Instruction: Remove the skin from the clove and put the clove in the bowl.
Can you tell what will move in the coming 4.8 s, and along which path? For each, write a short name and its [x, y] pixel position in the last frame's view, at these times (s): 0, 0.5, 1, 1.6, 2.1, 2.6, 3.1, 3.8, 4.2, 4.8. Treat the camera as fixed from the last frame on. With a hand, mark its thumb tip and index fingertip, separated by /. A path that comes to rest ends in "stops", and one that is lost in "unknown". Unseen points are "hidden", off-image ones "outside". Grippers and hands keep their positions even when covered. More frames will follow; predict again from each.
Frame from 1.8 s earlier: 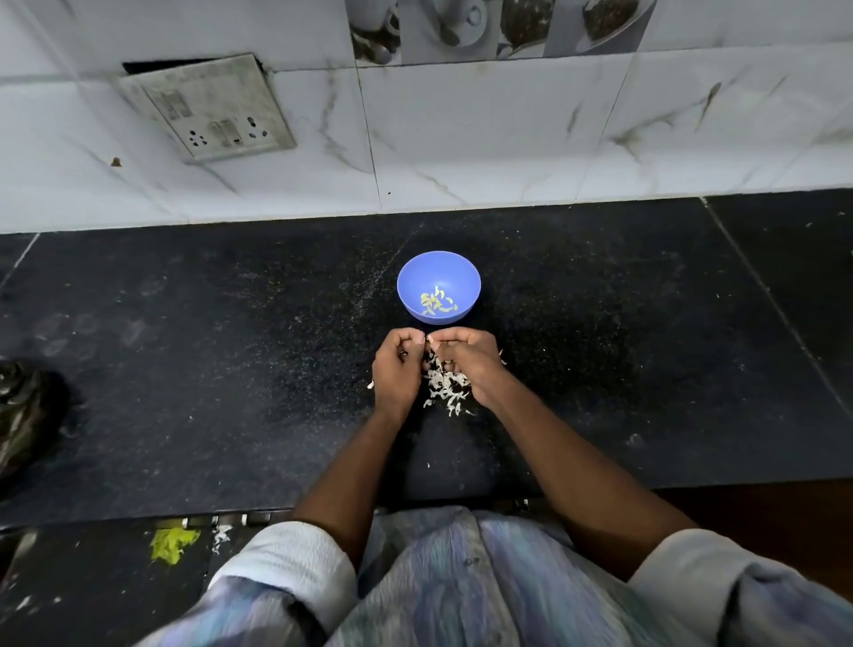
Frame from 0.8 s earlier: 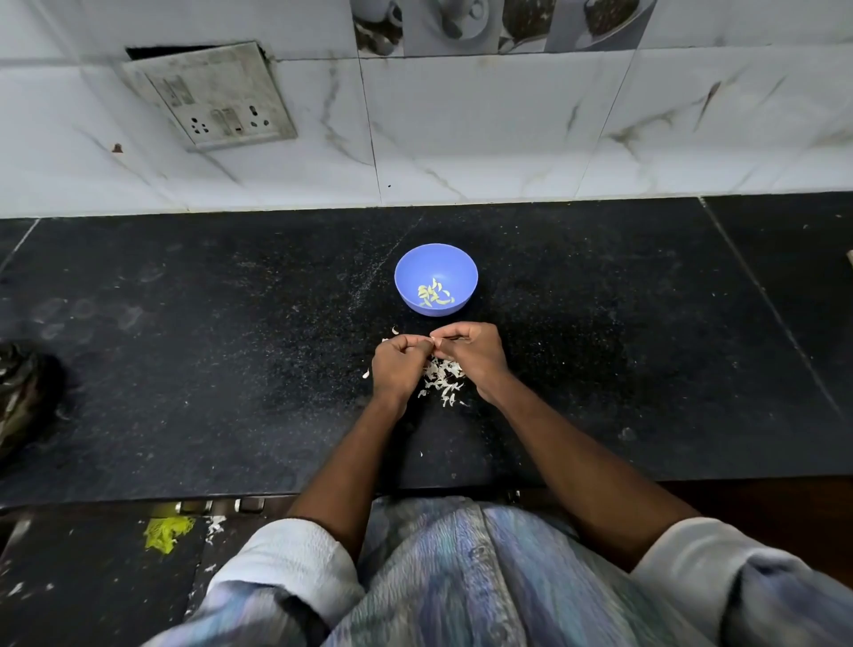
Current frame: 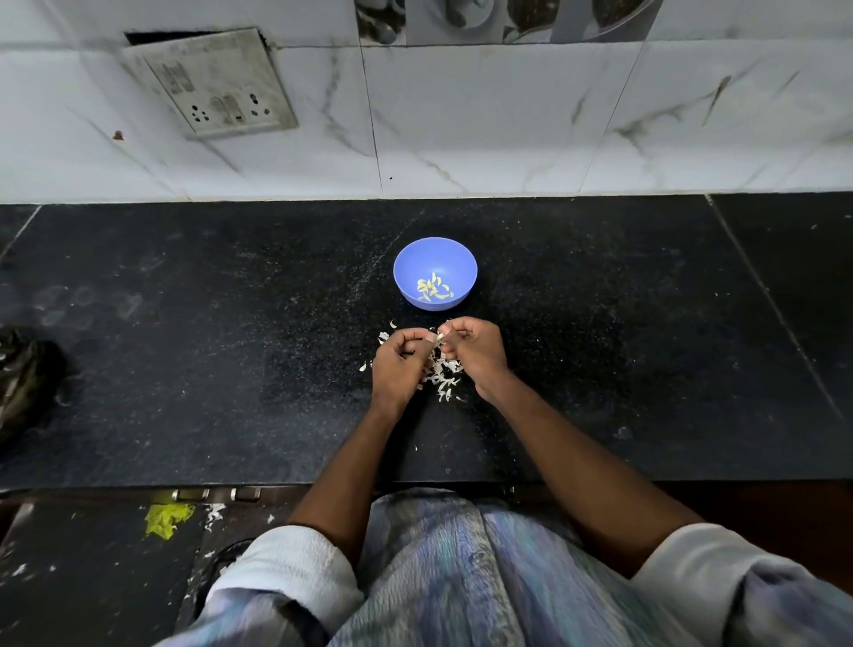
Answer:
right hand: [446, 331]/[442, 335] [439, 334]/[433, 333] [437, 337]/[434, 341] [436, 340]/[433, 343] [434, 341]/[432, 346] [433, 328]/[434, 334] [437, 335]/[434, 338] [432, 333]/[429, 339] [433, 344]/[442, 345] [440, 340]/[439, 335]

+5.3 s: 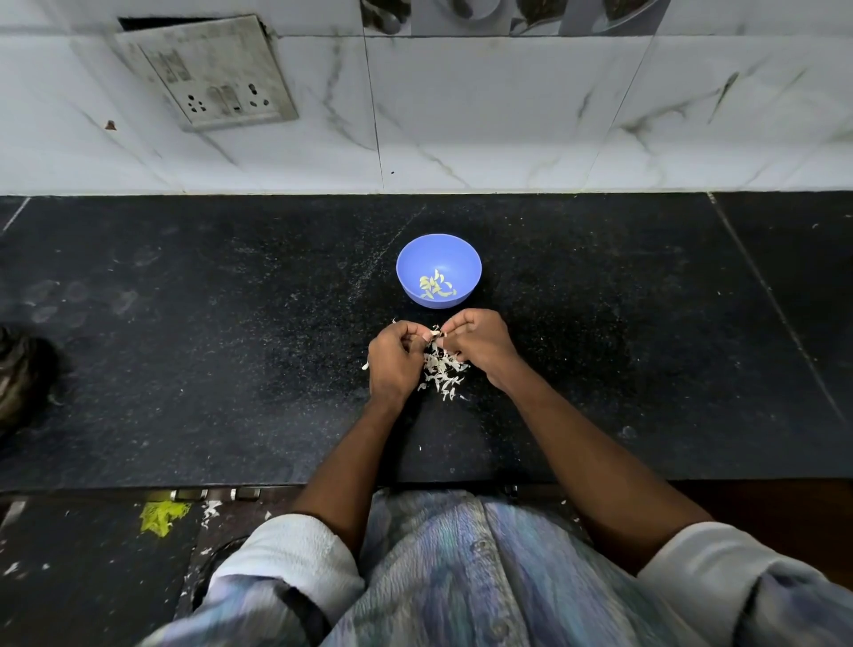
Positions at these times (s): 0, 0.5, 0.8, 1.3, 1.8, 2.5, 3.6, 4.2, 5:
right hand: [437, 341]/[446, 339] [440, 327]/[453, 349] [440, 337]/[441, 335] [439, 339]/[436, 338] [444, 348]/[439, 343] [442, 341]/[435, 340] [441, 321]/[442, 333] [436, 332]/[432, 331] [440, 329]/[434, 329]

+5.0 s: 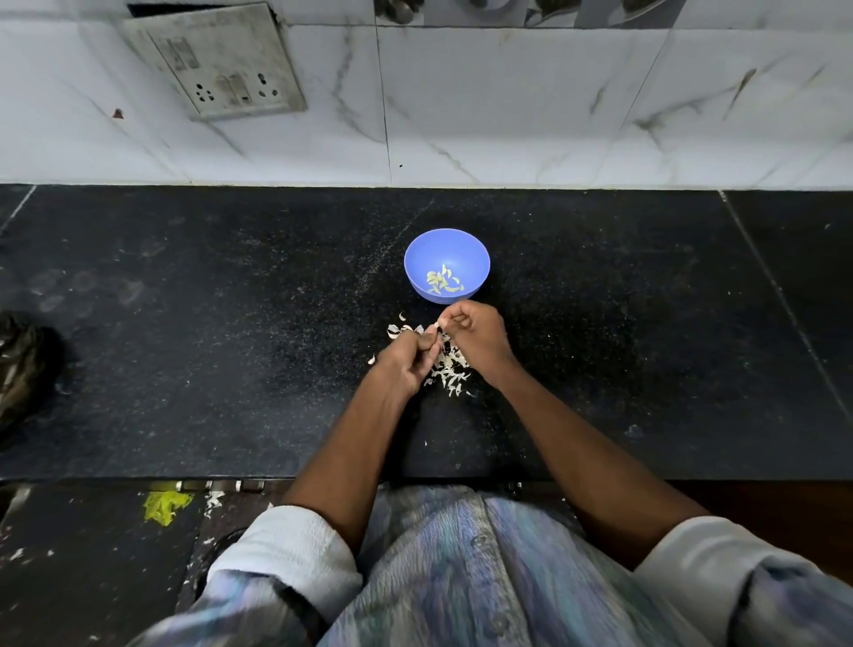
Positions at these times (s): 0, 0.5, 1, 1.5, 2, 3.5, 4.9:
left hand: [434, 346]/[438, 334] [419, 339]/[430, 334] [447, 339]/[440, 330] [441, 336]/[436, 326] [438, 332]/[436, 325] [434, 320]/[437, 333] [399, 292]/[407, 279]
right hand: [448, 325]/[442, 325] [454, 328]/[452, 327] [457, 335]/[452, 331] [457, 324]/[458, 334] [451, 339]/[447, 336] [451, 326]/[452, 333] [442, 313]/[444, 325]

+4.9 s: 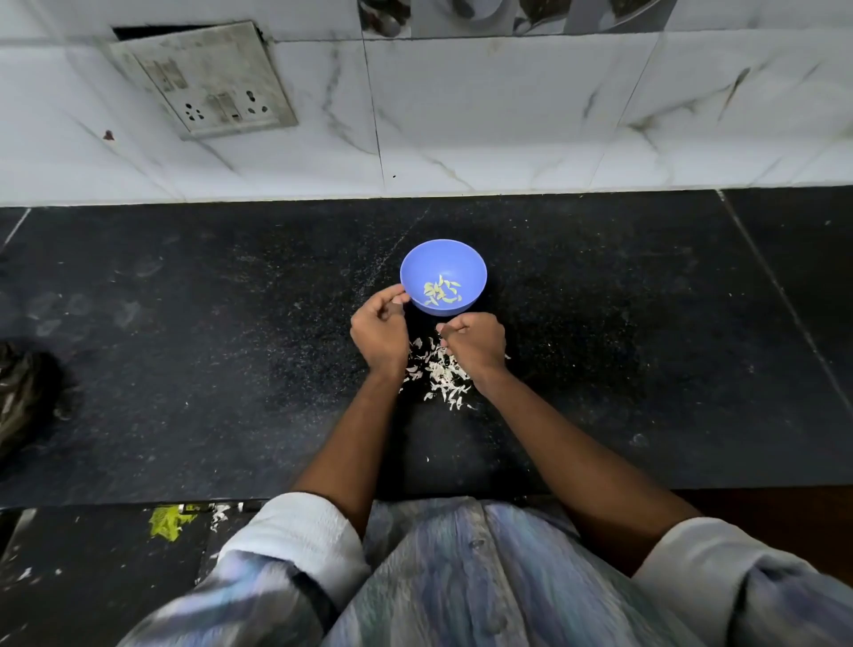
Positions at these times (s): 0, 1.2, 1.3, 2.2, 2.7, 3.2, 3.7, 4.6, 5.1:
small garlic clove: hidden [410, 333] [411, 333] [425, 342] [430, 335] [434, 331] [425, 334] [437, 337] [439, 337]
left hand: [396, 306]/[403, 292] [409, 348]/[408, 331] [409, 348]/[408, 335] [398, 343]/[408, 340] [421, 338]/[424, 335] [389, 333]/[400, 323] [420, 339]/[419, 333] [428, 342]/[434, 332] [429, 343]/[438, 331]
right hand: [440, 327]/[442, 338] [413, 345]/[410, 340] [414, 347]/[408, 343] [430, 341]/[427, 345] [432, 343]/[428, 345] [438, 333]/[440, 340] [430, 346]/[432, 339] [442, 345]/[440, 349] [443, 343]/[440, 346]

